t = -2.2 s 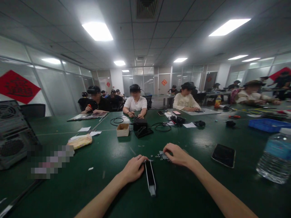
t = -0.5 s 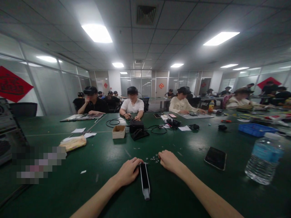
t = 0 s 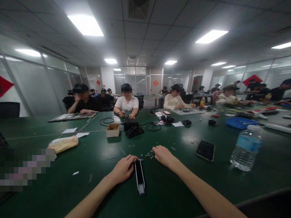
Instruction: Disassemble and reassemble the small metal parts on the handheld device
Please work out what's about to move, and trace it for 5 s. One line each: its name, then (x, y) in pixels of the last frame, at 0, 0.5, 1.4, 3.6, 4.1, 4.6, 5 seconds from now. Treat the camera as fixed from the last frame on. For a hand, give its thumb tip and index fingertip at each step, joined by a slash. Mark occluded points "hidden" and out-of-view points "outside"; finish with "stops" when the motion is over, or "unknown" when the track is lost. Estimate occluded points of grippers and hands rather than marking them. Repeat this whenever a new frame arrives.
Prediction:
black smartphone: (206, 150) (206, 150) (206, 150) (202, 149) (201, 150) (200, 148) (195, 141)
right hand: (157, 154)/(154, 153) (148, 158)/(144, 157) (145, 161)/(142, 161) (192, 148)/(207, 141) (197, 152)/(201, 148) (199, 151)/(204, 144) (199, 147)/(197, 136)

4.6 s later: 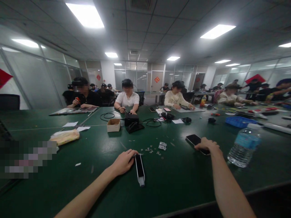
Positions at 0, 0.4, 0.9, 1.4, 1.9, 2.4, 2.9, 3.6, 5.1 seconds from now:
black smartphone: (198, 145) (194, 138) (193, 138) (190, 142) (185, 140) (186, 139) stops
right hand: (197, 148)/(202, 141) (198, 143)/(197, 133) (197, 142)/(197, 132) (188, 143)/(192, 137) (184, 143)/(184, 135) (189, 136)/(186, 128) (150, 149)/(146, 147) (151, 149)/(150, 150) (154, 148)/(153, 149)

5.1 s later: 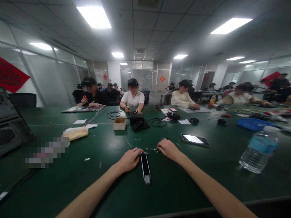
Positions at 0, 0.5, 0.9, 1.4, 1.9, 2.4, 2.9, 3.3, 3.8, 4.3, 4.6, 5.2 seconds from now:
right hand: (160, 147)/(159, 148) (160, 150)/(161, 151) (152, 154)/(152, 154) (150, 152)/(149, 153) (150, 152)/(148, 153) (148, 155)/(146, 154) (147, 155)/(145, 154) (157, 151)/(155, 151) (157, 151)/(158, 152) (154, 153)/(154, 154) (151, 155)/(151, 155) (150, 155)/(150, 155)

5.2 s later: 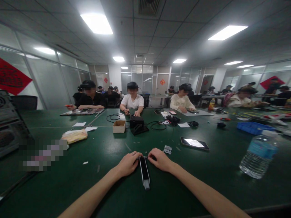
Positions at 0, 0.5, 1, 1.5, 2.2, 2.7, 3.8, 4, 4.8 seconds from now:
right hand: (149, 159)/(149, 159) (147, 159)/(146, 158) (163, 149)/(163, 150) (166, 158)/(164, 158) (161, 159)/(159, 159) (157, 161)/(156, 161) (158, 156)/(156, 157) (159, 156)/(156, 157) (150, 157)/(147, 157)

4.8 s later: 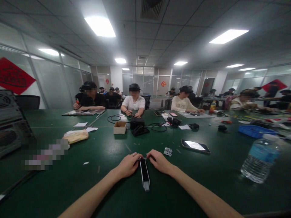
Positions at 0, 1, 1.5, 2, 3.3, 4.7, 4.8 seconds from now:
right hand: (151, 158)/(147, 159) (149, 159)/(146, 158) (149, 161)/(146, 160) (162, 151)/(160, 151) (152, 156)/(150, 156) (149, 160)/(146, 159) (149, 160)/(146, 159)

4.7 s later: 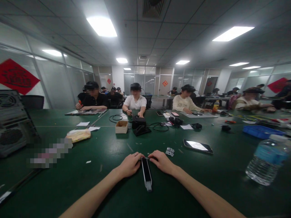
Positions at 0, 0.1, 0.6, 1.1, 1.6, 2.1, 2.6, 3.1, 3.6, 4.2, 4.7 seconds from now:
right hand: (151, 159)/(148, 159) (151, 159)/(148, 159) (150, 160)/(149, 159) (149, 162)/(149, 160) (150, 166)/(149, 158) (152, 162)/(152, 161) stops

